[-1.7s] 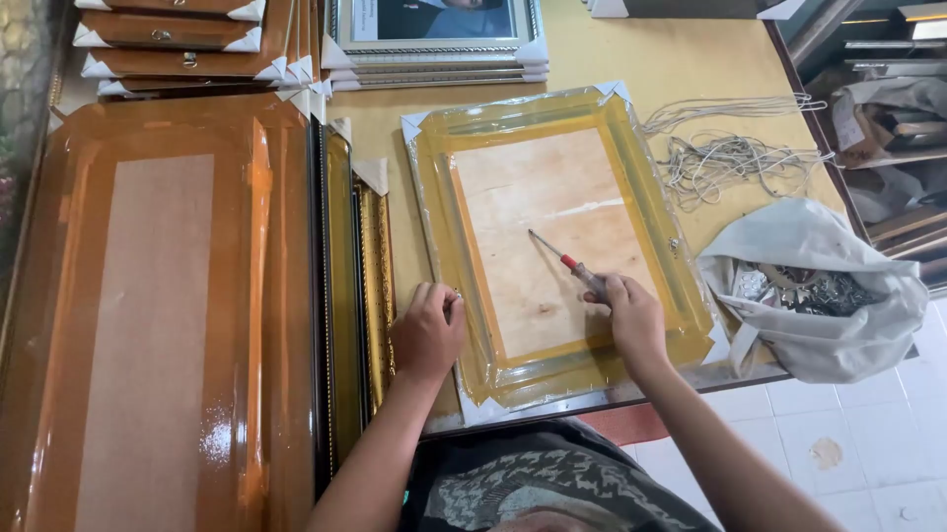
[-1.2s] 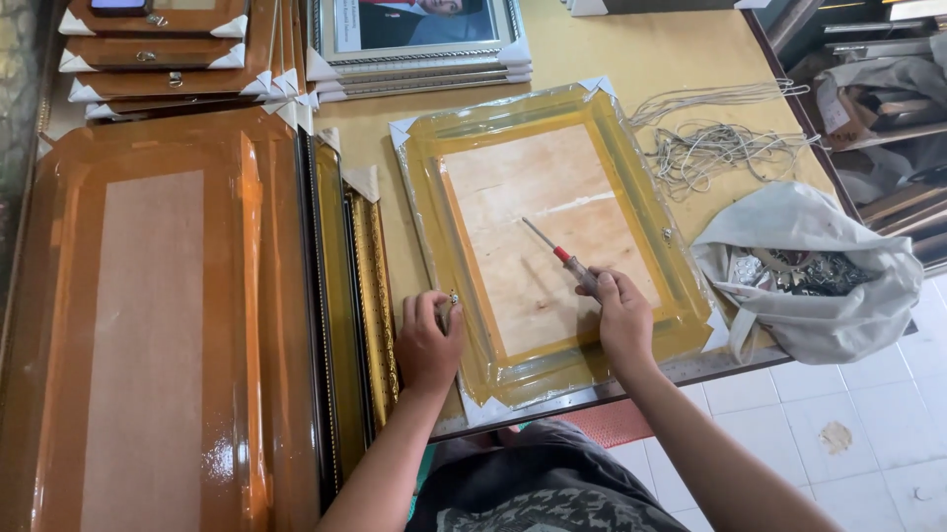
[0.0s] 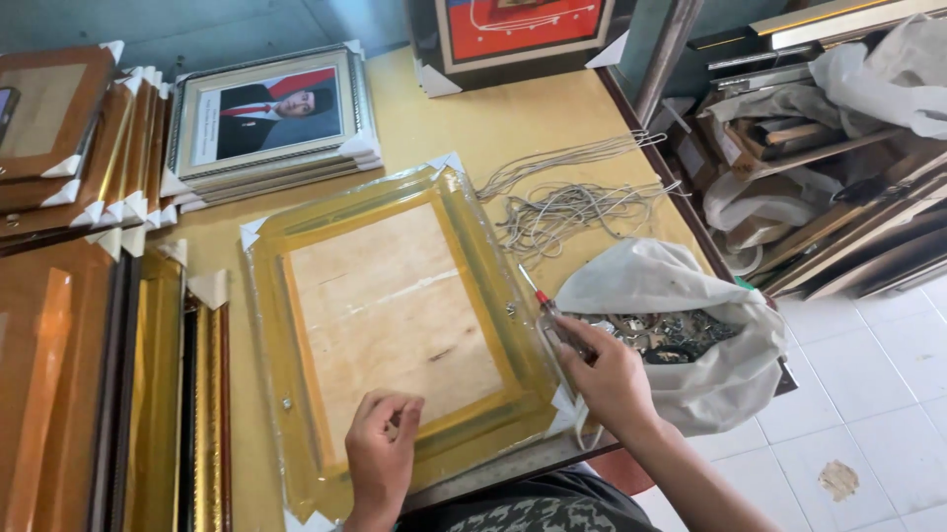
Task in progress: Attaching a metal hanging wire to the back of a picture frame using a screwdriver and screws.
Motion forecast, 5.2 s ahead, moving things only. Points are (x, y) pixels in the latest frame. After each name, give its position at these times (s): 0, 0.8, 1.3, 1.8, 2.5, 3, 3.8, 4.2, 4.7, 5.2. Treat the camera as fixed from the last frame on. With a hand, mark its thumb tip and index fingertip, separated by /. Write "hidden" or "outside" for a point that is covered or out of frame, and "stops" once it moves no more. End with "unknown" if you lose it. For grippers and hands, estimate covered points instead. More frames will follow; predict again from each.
long silver hanging wire: hidden hidden (588, 218) (585, 240) (500, 267) (444, 322) (493, 256) (556, 178) (556, 159) (552, 159)
left hand: (416, 401)/(421, 409) (609, 304)/(602, 272) (574, 291)/(564, 260) (614, 207)/(640, 241) (406, 251)/(406, 245) (273, 376)/(273, 370) (313, 316)/(314, 317) (411, 173)/(405, 174) (526, 173)/(498, 145) (543, 183)/(542, 164)
right hand: (562, 351)/(558, 320) (654, 263)/(641, 252) (624, 219)/(628, 213) (622, 239)/(631, 245) (675, 220)/(670, 228) (641, 234)/(638, 237) (721, 163)/(722, 170) (751, 99)/(737, 106) (627, 140)/(624, 114) (581, 191)/(579, 188)

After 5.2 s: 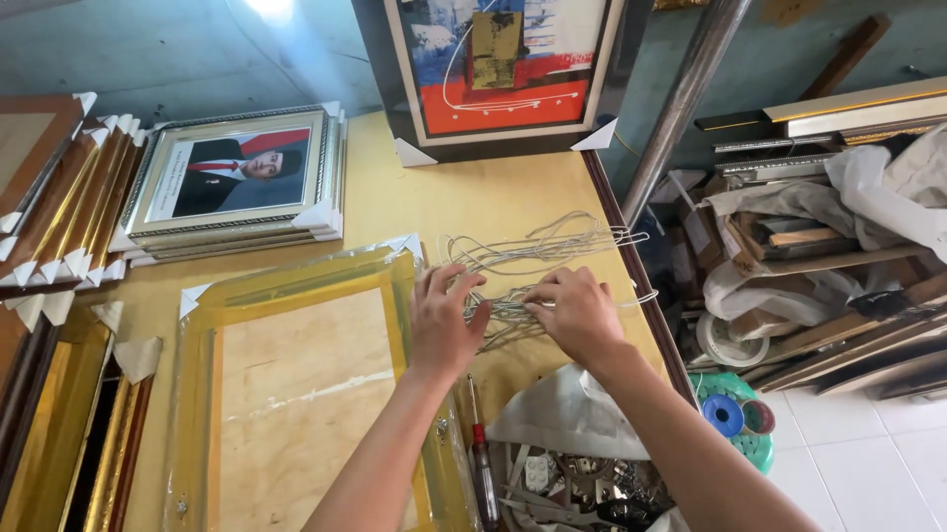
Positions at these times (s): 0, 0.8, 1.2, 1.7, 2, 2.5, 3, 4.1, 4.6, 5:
silver hanging wire: (507, 304) (498, 366) (509, 321) (527, 315) (517, 294) (511, 314) (389, 428) (269, 489) (287, 498) (275, 494)
left hand: (482, 302)/(483, 281) (389, 387)/(403, 392) (488, 345)/(488, 321) (522, 322)/(520, 282) (398, 269)/(415, 297) (430, 326)/(455, 313) (288, 454)/(283, 492) outside outside outside
right hand: (531, 308)/(531, 302) (612, 349)/(618, 346) (534, 330)/(531, 316) (532, 320)/(533, 314) (605, 298)/(600, 305) (618, 306)/(625, 356) (556, 442)/(583, 476) (417, 436)/(421, 421) (415, 467)/(423, 448) (439, 446)/(445, 432)

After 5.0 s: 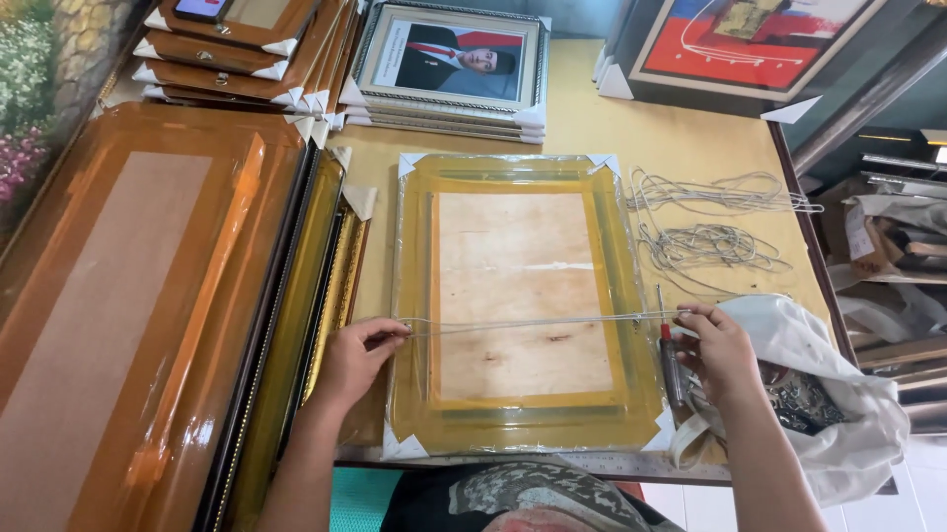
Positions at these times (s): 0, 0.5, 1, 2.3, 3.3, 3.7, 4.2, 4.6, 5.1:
silver hanging wire: (540, 321) (536, 323) (524, 324) (512, 340) (497, 345) stops
left hand: (398, 342)/(407, 331) (392, 330)/(392, 321) (374, 328)/(381, 324) (384, 333)/(387, 325) stops
right hand: (682, 316)/(680, 309) (682, 319)/(683, 320) (671, 321)/(673, 321) (401, 342)/(412, 339) (389, 342)/(400, 343) (389, 340)/(400, 341) (388, 341)/(396, 340) (389, 343)/(391, 337) (390, 339)/(392, 333)

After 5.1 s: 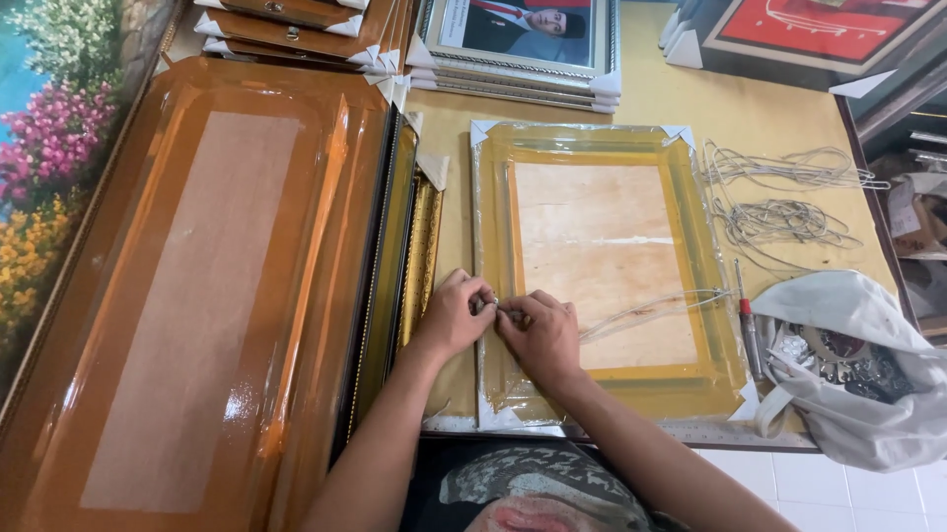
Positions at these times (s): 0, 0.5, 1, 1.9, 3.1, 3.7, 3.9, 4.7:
silver hanging wire: (613, 319) (613, 316) (615, 320) (618, 319) (639, 319) (649, 304) (648, 299) (655, 296)
left hand: (491, 308)/(489, 307) (488, 309)/(490, 306) (493, 305)/(493, 304) (498, 298)/(497, 298) (578, 310)/(579, 310) (657, 310)/(668, 298) (652, 314)/(656, 295) (665, 312)/(662, 285)
right hand: (499, 315)/(502, 309) (499, 313)/(502, 308) (501, 311)/(507, 308) (500, 311)/(510, 307) (715, 325)/(702, 321) (674, 310)/(668, 299) (673, 304)/(673, 301) (668, 324)/(660, 280)

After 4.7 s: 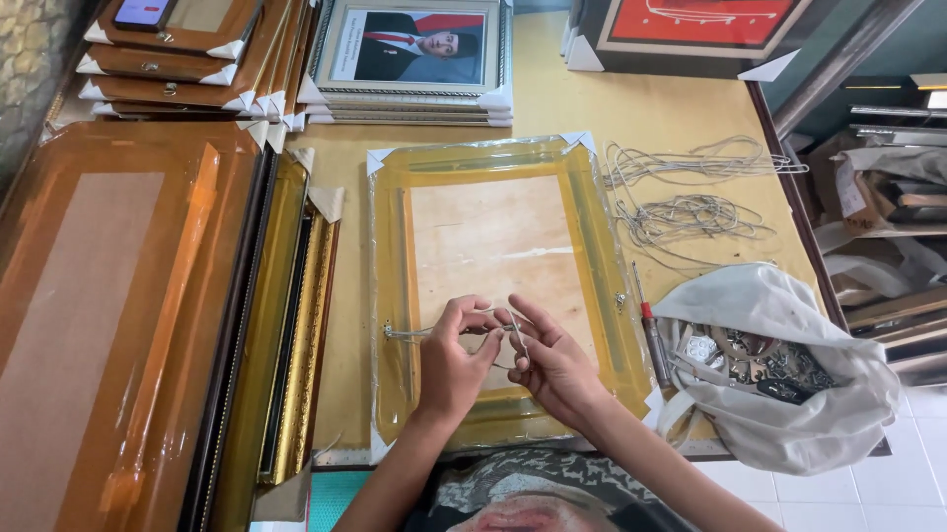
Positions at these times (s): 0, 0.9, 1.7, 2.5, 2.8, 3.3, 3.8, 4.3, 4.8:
silver hanging wire: (496, 318) (520, 315) (527, 307) (579, 338) (566, 336) (557, 336) (568, 335) (573, 340) (572, 341)
left hand: (500, 334)/(491, 307) (417, 338)/(389, 303) (397, 337)/(390, 336) (613, 300)/(613, 305) (612, 298)/(611, 302) (617, 304)/(618, 301) (624, 300)/(623, 300) stops
right hand: (515, 344)/(513, 299) (653, 279)/(640, 295) (712, 238)/(700, 261) (659, 311)/(651, 311) (662, 305)/(650, 302) (657, 309)/(649, 312) (669, 306)/(663, 309) (653, 310)/(655, 309) (648, 310)/(658, 300)

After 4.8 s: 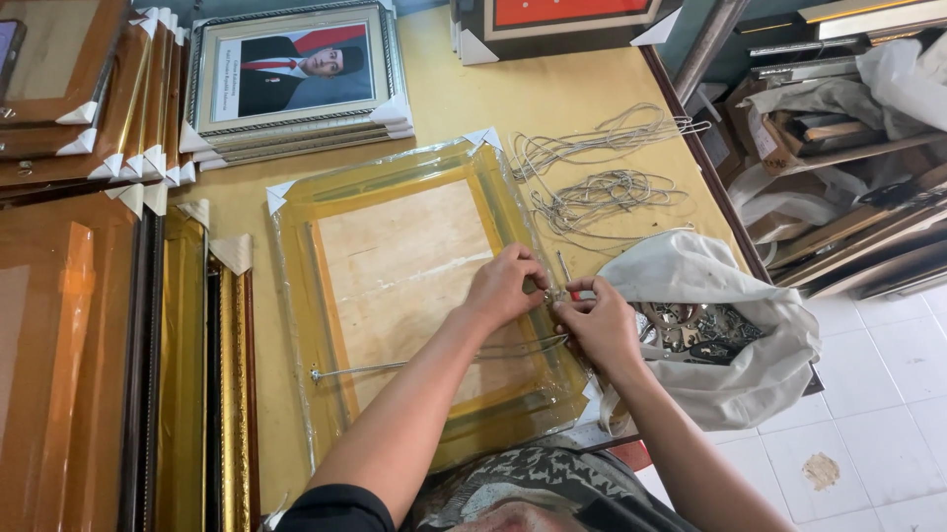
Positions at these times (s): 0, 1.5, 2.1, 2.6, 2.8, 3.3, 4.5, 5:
right hand: (558, 306)/(569, 293) (546, 314)/(552, 312) (544, 315)/(558, 304) (545, 313)/(553, 295) (546, 311)/(553, 291) (544, 310)/(554, 288) (554, 303)/(547, 290) (560, 297)/(561, 289)

